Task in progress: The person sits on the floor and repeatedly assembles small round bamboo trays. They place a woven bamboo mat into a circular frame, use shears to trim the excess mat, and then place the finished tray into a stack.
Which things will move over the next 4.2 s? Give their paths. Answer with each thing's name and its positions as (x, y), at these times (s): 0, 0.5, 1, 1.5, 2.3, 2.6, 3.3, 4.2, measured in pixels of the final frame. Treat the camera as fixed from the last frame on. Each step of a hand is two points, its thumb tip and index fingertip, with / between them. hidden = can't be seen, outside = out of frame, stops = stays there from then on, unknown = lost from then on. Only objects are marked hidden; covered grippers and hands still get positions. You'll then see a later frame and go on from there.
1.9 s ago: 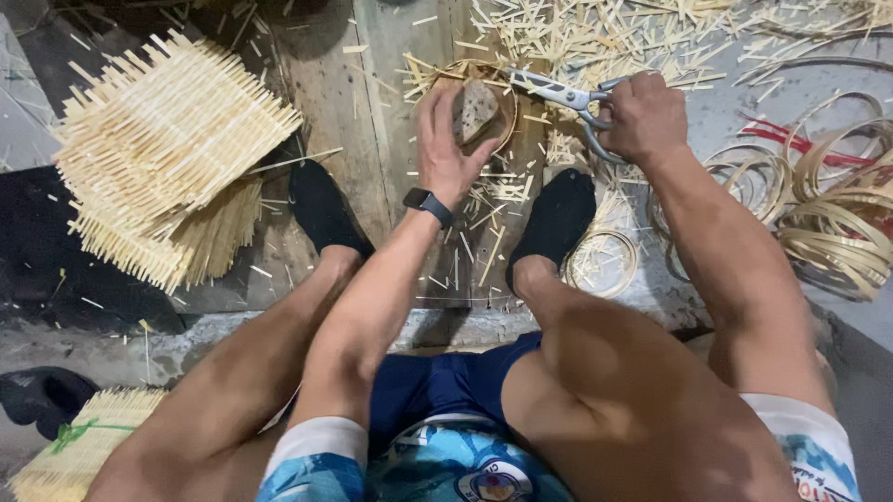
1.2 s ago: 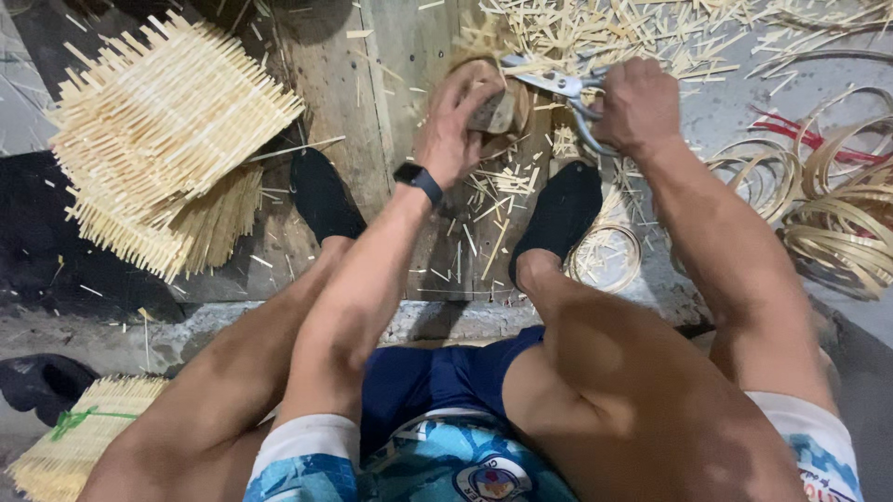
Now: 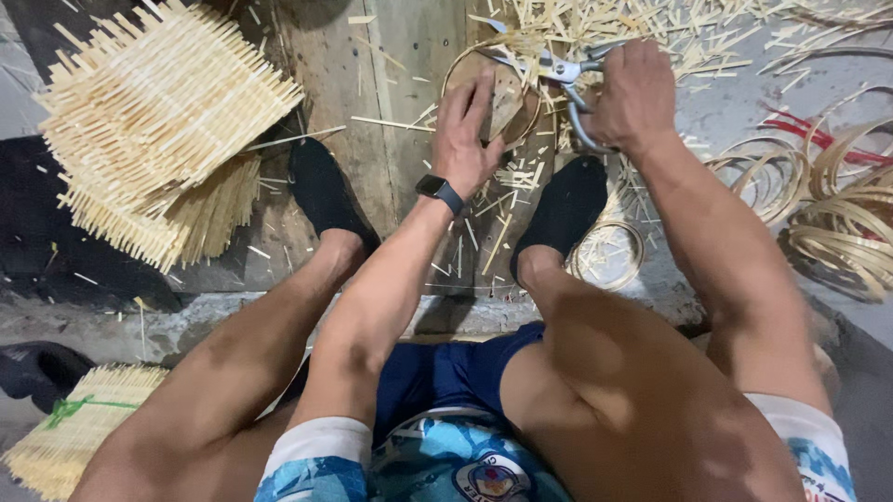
large metal shears: (565, 71) (579, 80) (591, 77) (741, 33) stops
round wooden mold with block handle: (497, 100) (499, 111) (496, 121) (506, 124) (501, 107) (500, 113) (578, 125) (483, 103)
small round bamboo tray: (491, 96) (489, 104) (491, 111) (509, 103) (501, 107) (494, 107) (443, 20) hidden
woven bamboo mat: (172, 98) (172, 98) (172, 98) (172, 98) (172, 98) (172, 98) (172, 98) (144, 116)
left hand: (496, 143)/(487, 70) (466, 138)/(509, 90) (478, 145)/(520, 114) (495, 70)/(495, 61) (466, 121)/(474, 124) (463, 113)/(464, 105) outside (296, 73)/(262, 45)
right hand: (593, 96)/(622, 75) (618, 95)/(633, 79) (626, 94)/(642, 93) (576, 110)/(581, 91) (540, 116)/(542, 125) (551, 111)/(549, 120) (627, 130)/(570, 125) (519, 128)/(519, 130)

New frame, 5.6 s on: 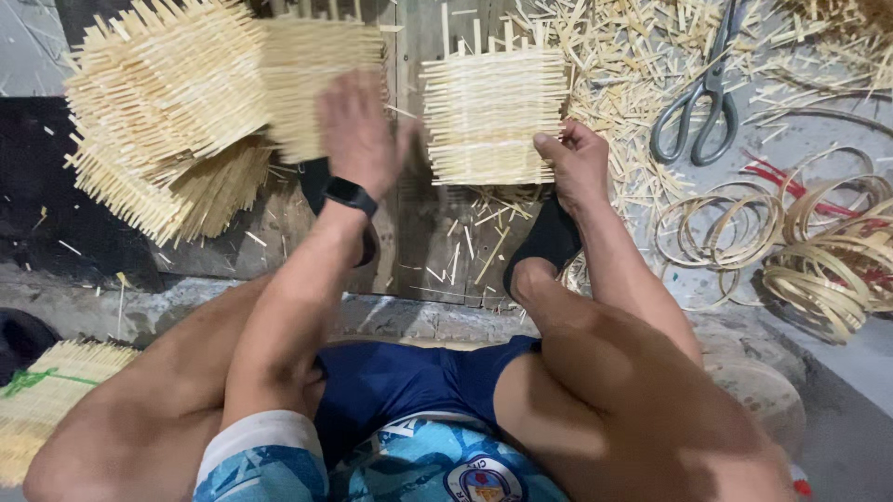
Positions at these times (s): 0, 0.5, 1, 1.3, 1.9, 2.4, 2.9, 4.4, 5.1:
woven bamboo mat: (494, 114) (493, 110) (504, 112) (506, 100) stops
woven bamboo mat: (321, 86) (344, 78) stops
thin bamboo ring: hidden hidden hidden (756, 229) (712, 110) (586, 247) (566, 217) (504, 97) (497, 98)
left hand: (417, 127)/(380, 68) (448, 126)/(441, 119) (441, 124)/(424, 108) (419, 80)/(391, 46) (652, 154)/(660, 131) (571, 73)/(591, 149) (521, 63)/(540, 138) (464, 81)/(460, 74) (457, 92)/(448, 86)
right hand: (538, 141)/(542, 134) (532, 142)/(536, 136) (682, 157)/(694, 156) (716, 239)/(727, 239) (654, 195)/(664, 185) (584, 178)/(596, 170) (545, 142)/(554, 134) (554, 94)/(561, 92) (545, 97)/(553, 92)

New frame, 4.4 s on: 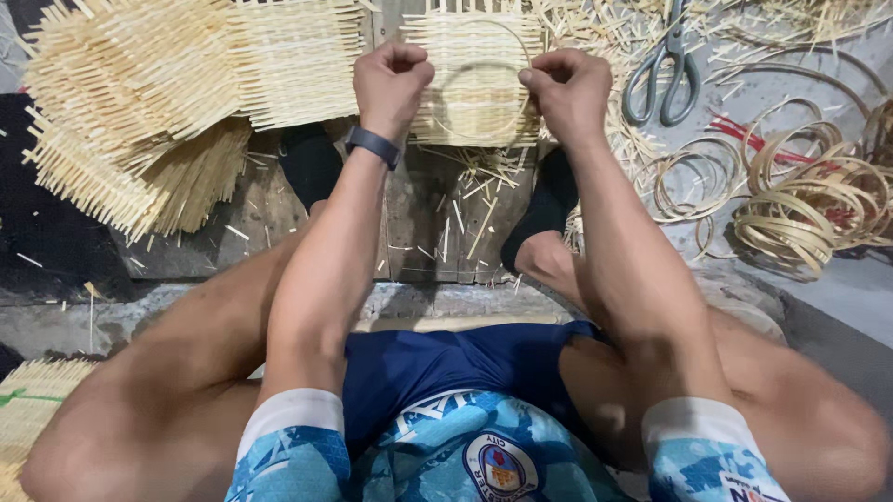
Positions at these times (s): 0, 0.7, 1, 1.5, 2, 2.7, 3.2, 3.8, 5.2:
large metal shears: (671, 45) (671, 45) (671, 45) (671, 45) (671, 45) (671, 45) (671, 45) (671, 45) (658, 98)
woven bamboo mat: (473, 78) (473, 78) (473, 78) (473, 78) (501, 92) (499, 107) (488, 86) (488, 81) (518, 61)
thin bamboo ring: (474, 77) (468, 80) (473, 86) (477, 99) (494, 96) (497, 109) (486, 89) (486, 84) (508, 68)
left hand: (433, 61)/(429, 54) (426, 76)/(417, 70) (427, 83)/(419, 76) (432, 87)/(421, 82) (494, 37)/(491, 31) (496, 37)/(482, 48) (463, 42)/(447, 36) (455, 39)/(439, 52) (515, 101)/(527, 44)
right hand: (525, 71)/(532, 70) (516, 77)/(524, 71) (518, 80)/(525, 73) (525, 84)/(530, 78) (478, 137)/(475, 156) (528, 73)/(535, 86) (483, 16)/(490, 26) (481, 11)/(488, 21) (623, 137)/(644, 145)

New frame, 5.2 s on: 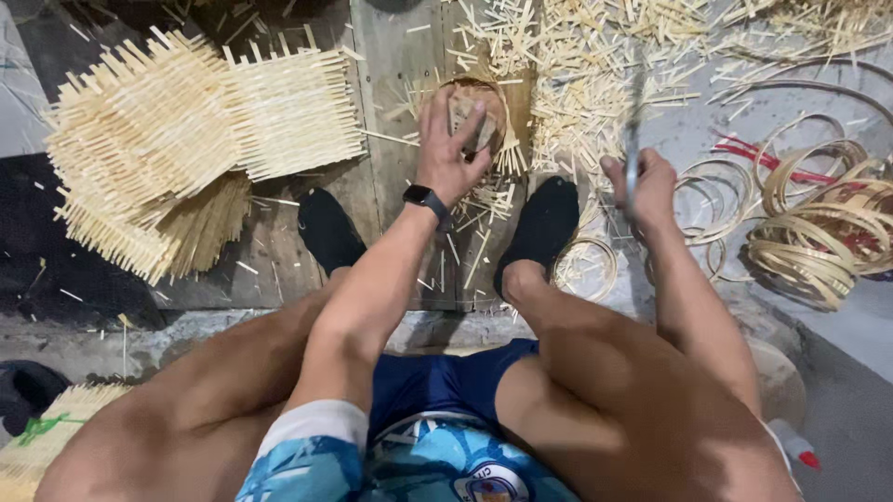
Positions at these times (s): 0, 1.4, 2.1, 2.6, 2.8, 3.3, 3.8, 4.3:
large metal shears: (633, 132) (555, 114) (540, 114) (550, 121) (557, 125) (548, 128) (531, 119) (680, 100)
round wooden mold with block handle: (473, 119) (478, 130) (483, 150) (474, 141) (474, 140) (472, 136) (475, 146) (466, 146)
woven bamboo mat: (473, 121) (467, 122) (472, 133) (470, 131) (465, 132) (468, 130) (470, 143) (462, 145)
thin bamboo ring: (470, 121) (470, 125) (474, 137) (470, 132) (465, 135) (468, 131) (470, 143) (462, 145)
left hand: (482, 149)/(484, 101) (486, 160)/(464, 103) (449, 162)/(490, 124) (472, 168)/(474, 119) (460, 170)/(471, 125) (469, 161)/(448, 113) (457, 171)/(477, 125) (446, 110)/(432, 100)
right hand: (602, 171)/(625, 177) (573, 141)/(602, 118) (565, 143)/(593, 118) (572, 136)/(591, 118) (577, 141)/(602, 117) (558, 140)/(588, 137) (557, 144)/(591, 141) (631, 126)/(684, 126)

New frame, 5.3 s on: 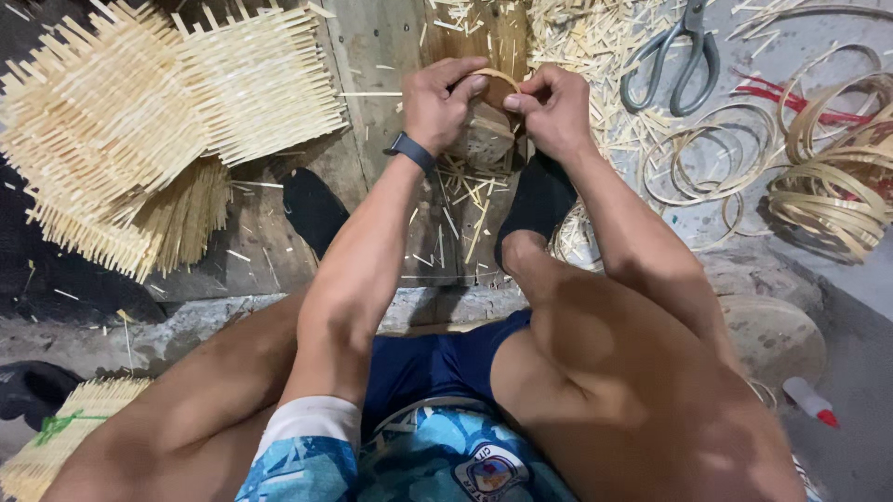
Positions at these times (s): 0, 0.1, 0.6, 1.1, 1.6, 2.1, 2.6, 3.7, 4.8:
round wooden mold with block handle: (486, 128) (484, 128) (465, 126) (476, 134) (485, 149) (497, 123) (481, 129) (632, 83) (626, 78)
woven bamboo mat: (484, 106) (482, 107) (462, 127) (461, 118) (479, 122) (477, 100) (471, 105) (420, 122) hidden
thin bamboo ring: (484, 106) (482, 107) (462, 127) (461, 118) (479, 122) (477, 100) (471, 105) (420, 122) hidden
left hand: (479, 82)/(481, 62) (479, 82)/(479, 59) (428, 145)/(437, 135) (436, 123)/(435, 99) (456, 137)/(470, 99) (466, 119)/(464, 87) (459, 86)/(459, 95) (369, 85)/(397, 86) outside
right hand: (509, 100)/(523, 97) (510, 101)/(520, 93) (503, 141)/(501, 145) (523, 124)/(525, 113) (492, 133)/(484, 91) (494, 126)/(518, 82) (460, 155)/(479, 151) (604, 91)/(652, 62) (513, 130)/(505, 132)

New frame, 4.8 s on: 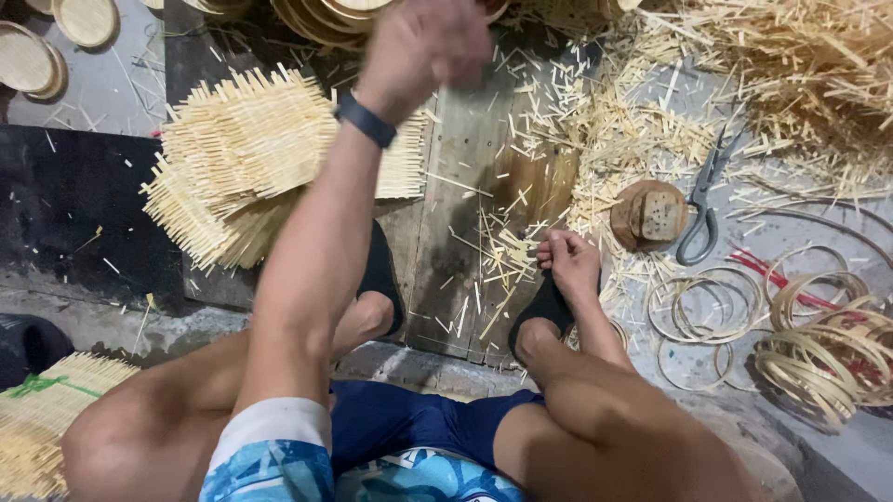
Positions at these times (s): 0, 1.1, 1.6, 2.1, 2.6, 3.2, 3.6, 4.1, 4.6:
round wooden mold with block handle: (650, 216) (522, 188) (537, 213) hidden hidden hidden hidden hidden hidden
woven bamboo mat: (380, 153) (489, 111) (508, 137) (512, 187) (524, 192) (532, 185) stops
thin bamboo ring: hidden hidden hidden hidden hidden (712, 306) (691, 306) (617, 308) (576, 197)
left hand: (462, 18)/(463, 2) (459, 147)/(461, 133) (477, 174)/(481, 158) (504, 256)/(518, 231) (472, 195)/(466, 187) (414, 149)/(397, 131) (568, 182)/(567, 170) (589, 164)/(568, 238) (495, 131)/(523, 166)
right hand: (552, 233)/(544, 233) (536, 216)/(550, 183) (566, 213)/(563, 200) (545, 209)/(553, 200) (548, 211)/(562, 204) (717, 323)/(734, 333) (717, 267)/(722, 260) (603, 255)/(603, 236) (546, 232)/(559, 240)

